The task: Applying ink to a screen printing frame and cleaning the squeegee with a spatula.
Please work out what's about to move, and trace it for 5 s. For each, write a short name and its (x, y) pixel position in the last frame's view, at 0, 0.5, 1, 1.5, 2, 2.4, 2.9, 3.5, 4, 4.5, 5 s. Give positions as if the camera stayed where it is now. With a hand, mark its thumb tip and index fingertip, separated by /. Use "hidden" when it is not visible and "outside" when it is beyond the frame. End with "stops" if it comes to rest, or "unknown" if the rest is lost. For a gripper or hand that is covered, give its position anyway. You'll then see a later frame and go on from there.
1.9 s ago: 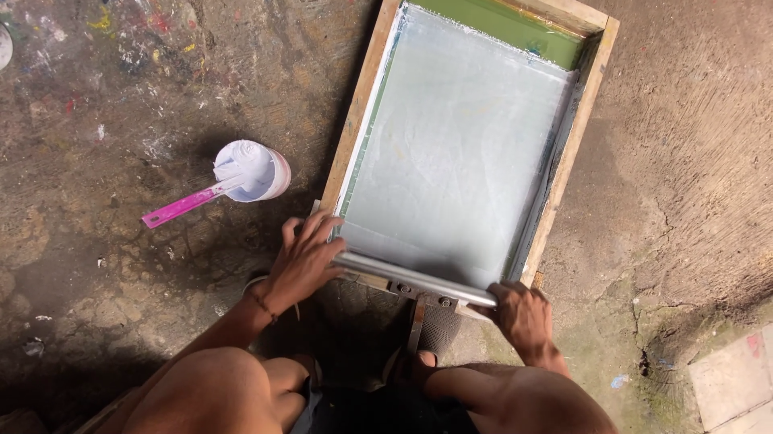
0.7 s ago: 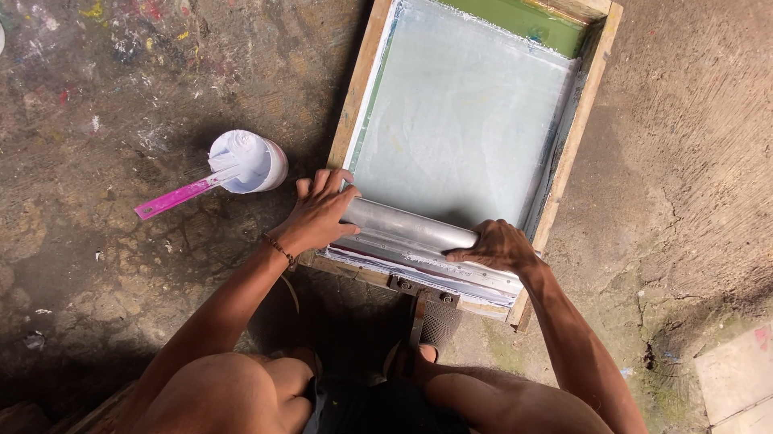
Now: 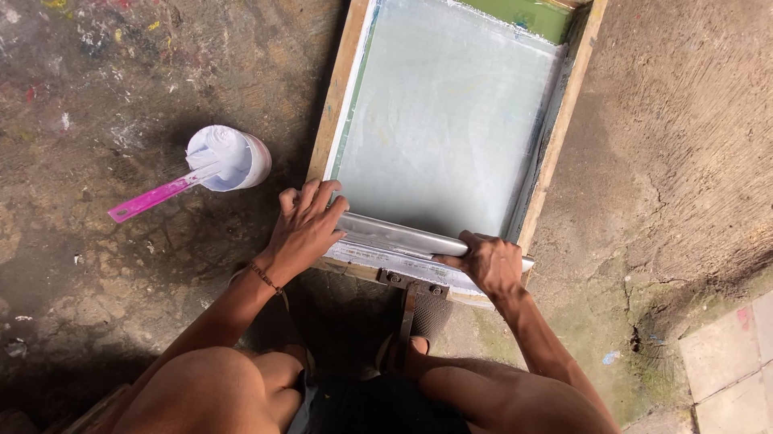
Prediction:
aluminum squeegee: (420, 245) (420, 250) (411, 243) (434, 194) (440, 136) (418, 86) (409, 118) (403, 114) (410, 125) (437, 138) (551, 127)
white ink cup: (230, 158) (230, 158) (230, 158) (230, 158) (230, 158) (230, 158) (230, 158) (230, 158) (230, 158) (230, 158) (239, 176)
pink spatula: (161, 193) (161, 193) (161, 193) (161, 193) (161, 193) (161, 193) (161, 193) (161, 193) (161, 193) (161, 193) (139, 185)
wooden screen printing frame: (449, 130) (449, 130) (449, 130) (449, 130) (440, 137) (463, 127) (472, 150) (468, 163) stops
left hand: (339, 230)/(339, 211) (340, 231)/(340, 211) (342, 228)/(341, 202) (288, 220)/(287, 197) (302, 218)/(299, 196) (323, 217)/(321, 188) (340, 210)/(344, 172) (342, 215)/(347, 174) (344, 217)/(349, 178) (290, 214)/(258, 209) (278, 185)/(248, 170)
right hand: (444, 258)/(467, 254) (444, 260)/(464, 254) (441, 255)/(459, 248) (455, 234)/(470, 245) (435, 182)/(444, 186) (405, 130)/(417, 138) (402, 159)/(421, 157) (388, 151)/(406, 146) (398, 158)/(411, 157) (429, 186)/(439, 180) (448, 211)/(476, 194)

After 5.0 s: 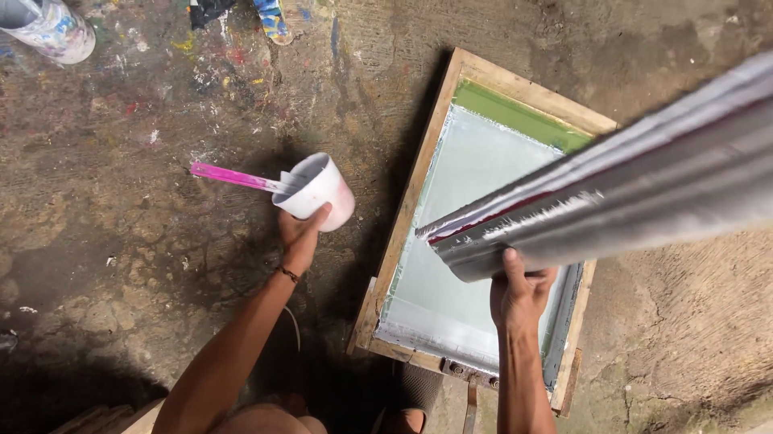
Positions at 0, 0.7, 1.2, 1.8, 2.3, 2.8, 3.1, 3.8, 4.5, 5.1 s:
aluminum squeegee: (604, 193) (634, 269) (639, 275) (613, 288) (580, 277) (657, 275) (658, 273) (682, 208) (546, 219) (523, 212)
white ink cup: (315, 193) (401, 237) (415, 242) (427, 289) (406, 298) (394, 278) (408, 289) (418, 302) (408, 299) (351, 246)
pink spatula: (243, 180) (348, 193) (361, 189) (324, 219) (220, 231) (320, 211) (368, 225) (388, 233) (327, 211) (245, 148)
left hand: (337, 210)/(310, 193) (416, 274)/(391, 200) (428, 276)/(403, 207) (436, 331)/(429, 228) (399, 337)/(412, 213) (383, 315)/(405, 228) (394, 325)/(416, 248) (397, 336)/(420, 250) (394, 340)/(419, 245) (334, 293)/(357, 216)
right hand: (507, 250)/(531, 240) (554, 264)/(591, 266) (528, 266)/(550, 261) (517, 267)/(530, 253) (534, 271)/(555, 256) (596, 294)/(606, 291) (608, 294)/(633, 284) (595, 277)/(591, 252) (532, 288)/(537, 256) (529, 296)/(543, 273)

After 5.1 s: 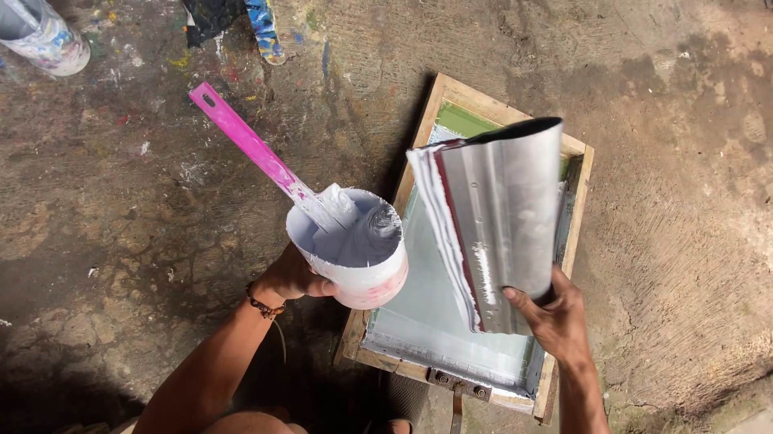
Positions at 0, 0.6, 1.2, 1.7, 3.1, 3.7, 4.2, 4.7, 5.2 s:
aluminum squeegee: (498, 223) (450, 234) (474, 243) (481, 252) (423, 244) (422, 249) (570, 213) (588, 247) (588, 266)
white ink cup: (350, 245) (351, 219) (385, 245) (328, 211) (336, 210) (336, 210) (336, 221) (369, 231) (393, 233)
pink spatula: (263, 154) (268, 159) (313, 180) (267, 182) (287, 214) (287, 214) (290, 221) (310, 196) (347, 203)
left hand: (332, 292)/(352, 224) (359, 256)/(353, 200) (380, 288)/(383, 212) (346, 233)/(315, 198) (371, 280)/(374, 261) (364, 277)/(367, 262) (352, 247)/(323, 213) (393, 265)/(366, 216) (397, 273)/(372, 212)
right hand: (507, 298)/(517, 278) (467, 306)/(490, 297) (490, 291)/(510, 289) (481, 296)/(495, 293) (410, 263)/(425, 269) (415, 265)/(425, 268) (505, 258)/(519, 259) (533, 270)/(548, 268) (526, 281)/(544, 282)

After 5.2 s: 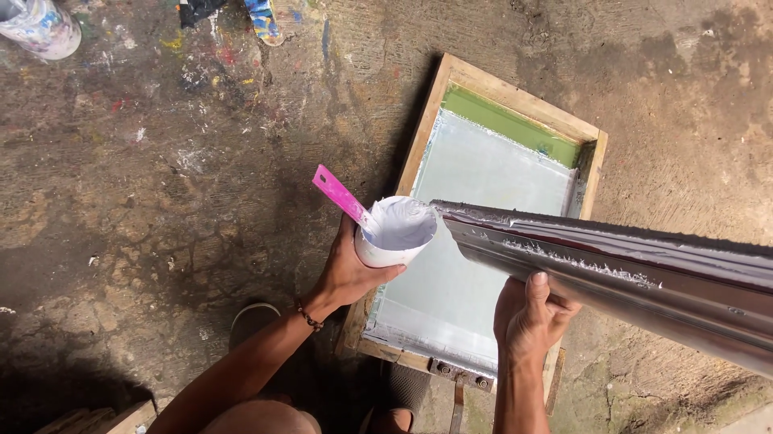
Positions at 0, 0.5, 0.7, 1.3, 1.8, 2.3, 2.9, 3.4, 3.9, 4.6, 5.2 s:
aluminum squeegee: (610, 271) (610, 292) (611, 302) (545, 266) (536, 198) (449, 202) (433, 182) (446, 203) (414, 233) (493, 175) (477, 166)
white ink cup: (396, 231) (406, 234) (412, 239) (415, 245) (345, 208) (356, 177) stops
pink spatula: (345, 200) (358, 197) (363, 198) (282, 195) (273, 181) (318, 171) stops
left hand: (401, 270)/(375, 205) (410, 274)/(384, 206) (417, 281)/(391, 203) (413, 299)/(402, 201) (364, 238)/(333, 190) (321, 237)/(300, 214) (364, 270)/(372, 240) (363, 265)/(372, 235) (360, 260)/(368, 235) (355, 263)/(364, 239) (346, 258)/(357, 239)
right hand: (539, 284)/(559, 285) (509, 286)/(532, 286) (493, 276)/(499, 277) (501, 271)/(528, 252) (505, 261)/(525, 244) (443, 225)/(456, 226) (425, 203)/(443, 203) (433, 227)/(448, 227) (401, 260)/(424, 258) (494, 210)/(512, 207) (491, 179)/(508, 179)

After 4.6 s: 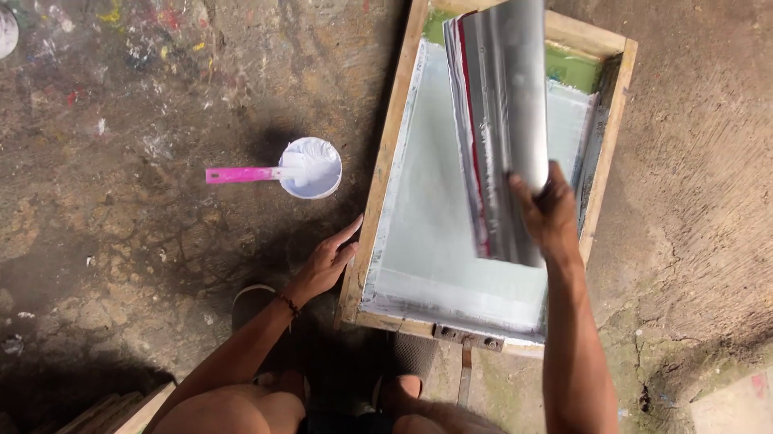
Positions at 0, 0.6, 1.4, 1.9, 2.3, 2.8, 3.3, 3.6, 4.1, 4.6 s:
aluminum squeegee: (501, 133) (486, 119) (462, 233) (456, 277) (450, 280) (452, 275) (476, 228) (568, 173) (668, 176) (667, 237)
white ink cup: (310, 168) (310, 168) (310, 168) (310, 168) (310, 168) (310, 168) (310, 168) (307, 177) (281, 254) (321, 326)
pink spatula: (250, 175) (250, 175) (250, 175) (250, 175) (250, 175) (250, 175) (250, 175) (245, 191) (115, 246) (143, 337)
left hand: (353, 245)/(361, 218) (341, 243)/(352, 219) (339, 238)/(349, 214) (340, 232)/(350, 209) (340, 230)/(351, 206) (341, 227)/(352, 205) (319, 200)/(267, 165) (340, 193)/(296, 156) (340, 215)/(326, 180) (377, 280)/(371, 205)
right hand: (502, 176)/(527, 168) (502, 134)/(525, 130) (487, 239)/(502, 231) (474, 282)/(488, 271) (476, 293)/(486, 281) (481, 285)/(492, 277) (513, 271)/(514, 243) (547, 250)/(563, 244) (584, 231)/(599, 229) (602, 260)/(619, 252)

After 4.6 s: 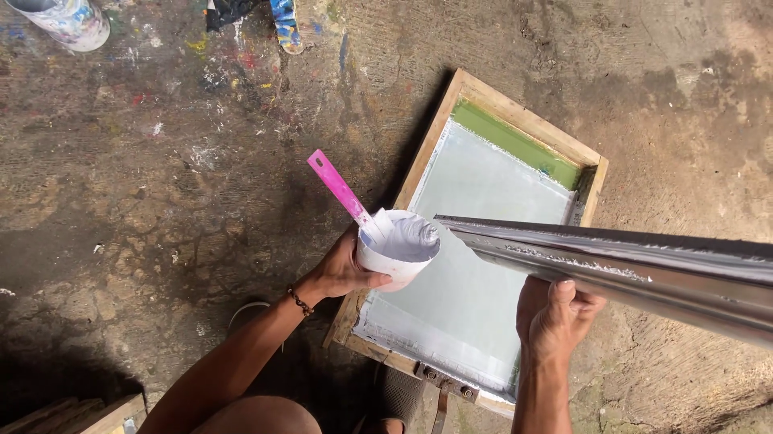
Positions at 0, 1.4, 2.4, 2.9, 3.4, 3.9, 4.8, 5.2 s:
aluminum squeegee: (616, 271) (530, 277) (510, 249) (470, 294) (454, 326) (447, 330) (449, 255) (580, 265)
white ink cup: (397, 248) (398, 270) (378, 244) (336, 196) (323, 211) (321, 209) (315, 209) (298, 182)
pink spatula: (343, 193) (231, 217) (325, 165) (283, 150) (286, 216) (284, 213) (279, 209) (272, 137)
left hand: (388, 284)/(389, 223) (371, 317)/(402, 214) (351, 283)/(372, 211) (341, 225)/(326, 184) (330, 238)/(301, 204) (329, 239)/(299, 206) (330, 234)/(285, 203) (320, 256)/(313, 246)
right hand: (570, 287)/(582, 283) (540, 290)/(550, 283) (523, 306)/(541, 303) (504, 323)/(520, 312) (470, 338)/(477, 327) (466, 345)/(472, 331) (482, 301)/(497, 296) (578, 304)/(579, 304)

